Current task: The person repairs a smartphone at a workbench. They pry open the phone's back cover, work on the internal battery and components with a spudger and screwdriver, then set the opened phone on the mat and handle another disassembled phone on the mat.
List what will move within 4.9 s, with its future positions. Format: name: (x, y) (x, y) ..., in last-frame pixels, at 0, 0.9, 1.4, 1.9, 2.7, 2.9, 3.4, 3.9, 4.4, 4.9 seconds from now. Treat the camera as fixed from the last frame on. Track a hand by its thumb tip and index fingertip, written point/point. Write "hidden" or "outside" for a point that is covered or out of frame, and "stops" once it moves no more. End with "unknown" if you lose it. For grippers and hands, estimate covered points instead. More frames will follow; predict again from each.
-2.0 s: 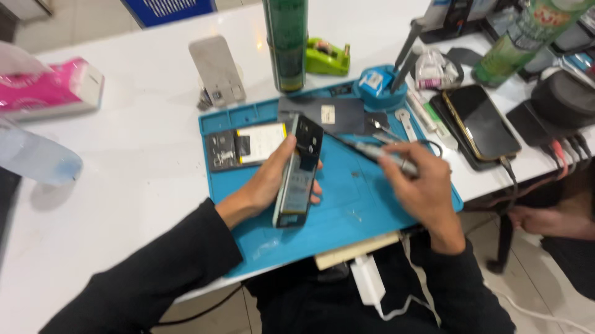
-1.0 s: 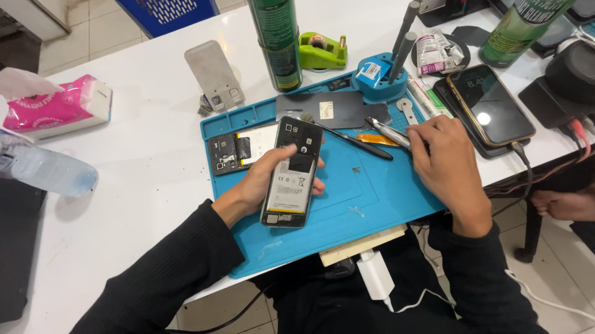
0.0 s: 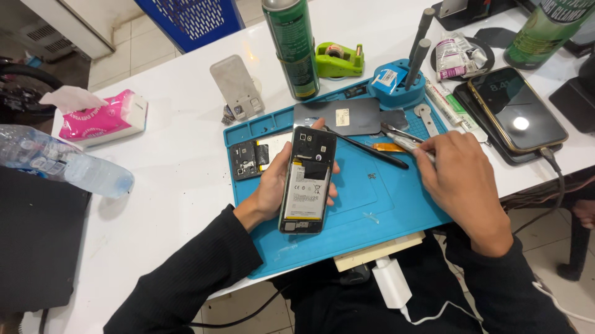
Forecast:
opened smartphone with pale green frame: (308, 181) (311, 184) (317, 183) (317, 183) (317, 184) (317, 184) (318, 186) (318, 188) (315, 190) (308, 185)
silver precision screwdriver: (407, 145) (349, 160) (360, 160) (366, 160) (354, 157) (358, 142) (349, 159) (340, 172) (354, 157) (425, 121)
left hand: (288, 140)/(319, 123) (290, 144)/(320, 125) (302, 142)/(329, 124) (298, 138)/(329, 122) (302, 141)/(328, 123) (305, 142)/(330, 124) (309, 144)/(333, 124) (307, 145)/(330, 127) (299, 149)/(322, 128) (291, 144)/(319, 125)
right hand: (416, 153)/(428, 149) (354, 172)/(358, 158) (355, 170)/(361, 155) (368, 171)/(377, 130) (362, 169)/(361, 171) (334, 173)/(355, 163) (328, 164)/(345, 157) (327, 173)/(350, 169) (339, 171)/(363, 165) (426, 128)/(441, 123)

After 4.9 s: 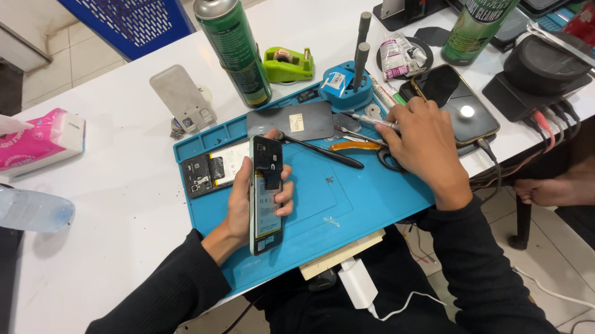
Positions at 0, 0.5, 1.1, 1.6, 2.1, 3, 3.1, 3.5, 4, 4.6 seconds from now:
double-ended metal spudger: (364, 137) (366, 131) (351, 160) (323, 156) (330, 155) (309, 171) (298, 175) (289, 175) (275, 164) (288, 147)
left hand: (244, 156)/(273, 133) (247, 154)/(277, 133) (268, 189)/(286, 138) (272, 194)/(287, 138) (280, 196)/(302, 171) (281, 189)/(293, 170) (280, 189)/(291, 167) (285, 189)/(282, 145) (287, 207)/(290, 163) (288, 206)/(289, 158)
right hand: (377, 127)/(390, 122) (374, 139)/(378, 133) (343, 175)/(338, 163) (320, 169)/(314, 159) (316, 163)/(309, 153) (290, 181)/(284, 164) (289, 189)/(278, 167) (282, 183)/(278, 166) (274, 174)/(266, 159) (274, 167)/(269, 154)

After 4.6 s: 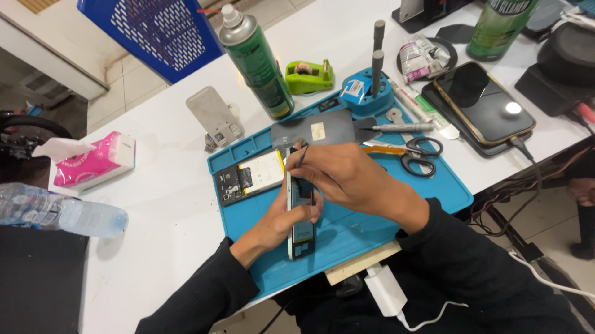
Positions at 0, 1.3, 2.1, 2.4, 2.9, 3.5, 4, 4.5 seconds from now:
double-ended metal spudger: (301, 158) (310, 149) (302, 167) (303, 161) (296, 180) (298, 175) (296, 175) (299, 168)
left hand: (313, 212)/(313, 166) (311, 207)/(314, 168) (307, 207)/(315, 169) (307, 206)/(317, 177) (305, 205)/(316, 184) (304, 202)/(320, 185) (301, 205)/(320, 179) (300, 206)/(320, 188)
right hand: (296, 175)/(292, 163) (299, 170)/(293, 158) (297, 183)/(291, 171) (298, 176)/(293, 165) (310, 185)/(291, 171) (302, 183)/(293, 168) (307, 194)/(293, 166) (301, 178)/(296, 166)

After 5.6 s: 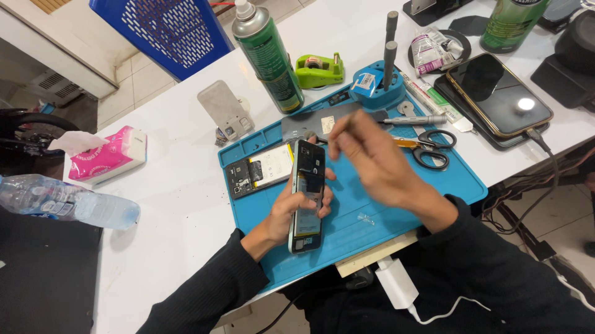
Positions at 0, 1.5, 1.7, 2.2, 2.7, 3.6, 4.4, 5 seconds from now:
opened smartphone with pale green frame: (308, 196) (317, 202) (317, 202) (315, 202) (313, 201) (308, 168) (282, 173) (267, 182)
double-ended metal spudger: (346, 128) (316, 187) (319, 180) (319, 177) (318, 182) (376, 149) (417, 150) (342, 165)
left hand: (308, 205)/(313, 146) (325, 210)/(316, 146) (326, 209)/(317, 146) (325, 214)/(318, 144) (324, 212)/(314, 138) (307, 199)/(310, 130) (278, 173)/(291, 125) (252, 186)/(271, 128)
right hand: (337, 136)/(333, 140) (321, 190)/(320, 174) (319, 188)/(320, 175) (320, 184)/(321, 172) (323, 185)/(322, 172) (378, 152)/(378, 145) (377, 154)/(370, 143) (336, 176)/(339, 164)

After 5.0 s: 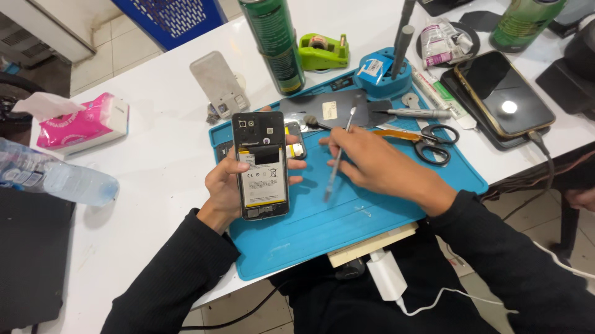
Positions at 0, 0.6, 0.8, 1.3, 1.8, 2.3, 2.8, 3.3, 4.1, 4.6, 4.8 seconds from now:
opened smartphone with pale green frame: (261, 165) (264, 171) (266, 172) (265, 171) (266, 171) (266, 173) (273, 176) (270, 172) (284, 164) (273, 165) (277, 169)
double-ended metal spudger: (340, 153) (351, 154) (353, 155) (368, 160) (381, 163) (406, 150) (417, 124) (448, 133) (417, 138) stops
left hand: (246, 168)/(269, 108) (248, 176)/(274, 117) (252, 175)/(276, 117) (253, 172)/(276, 117) (253, 171)/(276, 118) (241, 165)/(274, 116) (234, 150)/(282, 117) (246, 145)/(273, 114) (281, 146)/(274, 127) (211, 123)/(276, 142) (234, 126)/(277, 146)
right hand: (333, 165)/(337, 152) (343, 158)/(337, 150) (343, 154)/(345, 152) (358, 163)/(368, 159) (372, 168)/(380, 166) (395, 145)/(401, 145) (408, 125)/(403, 91) (458, 99)/(449, 81) (376, 143)/(379, 126) (314, 186)/(305, 167) (319, 181)/(314, 152)

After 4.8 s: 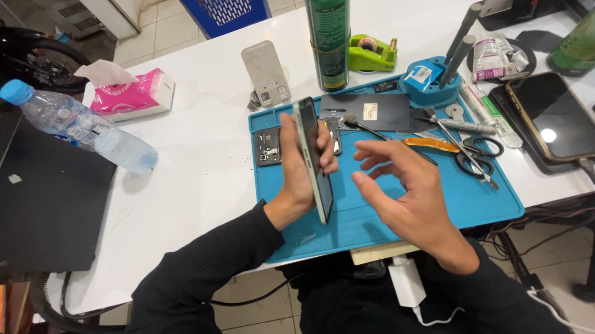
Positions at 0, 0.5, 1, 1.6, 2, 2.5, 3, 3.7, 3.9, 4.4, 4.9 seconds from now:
opened smartphone with pale green frame: (314, 161) (330, 171) (344, 177) (351, 182) (361, 174) (350, 169) (346, 172) (341, 160) (336, 155) (329, 140) (349, 157)
left hand: (281, 113)/(317, 139) (318, 133)/(341, 126) (339, 155)/(348, 126) (352, 166)/(354, 126) (364, 164)/(367, 124) (352, 160)/(359, 134) (346, 159)/(358, 133) (338, 143)/(353, 128) (331, 136)/(345, 120) (329, 126)/(326, 116) (318, 142)/(336, 128)
right hand: (357, 177)/(356, 149) (339, 183)/(339, 179) (359, 174)/(361, 120) (369, 171)/(359, 154) (400, 142)/(386, 131) (371, 155)/(370, 102) (360, 172)/(366, 102) (352, 194)/(361, 110) (342, 212)/(348, 126) (350, 217)/(365, 129) (362, 206)/(378, 147)

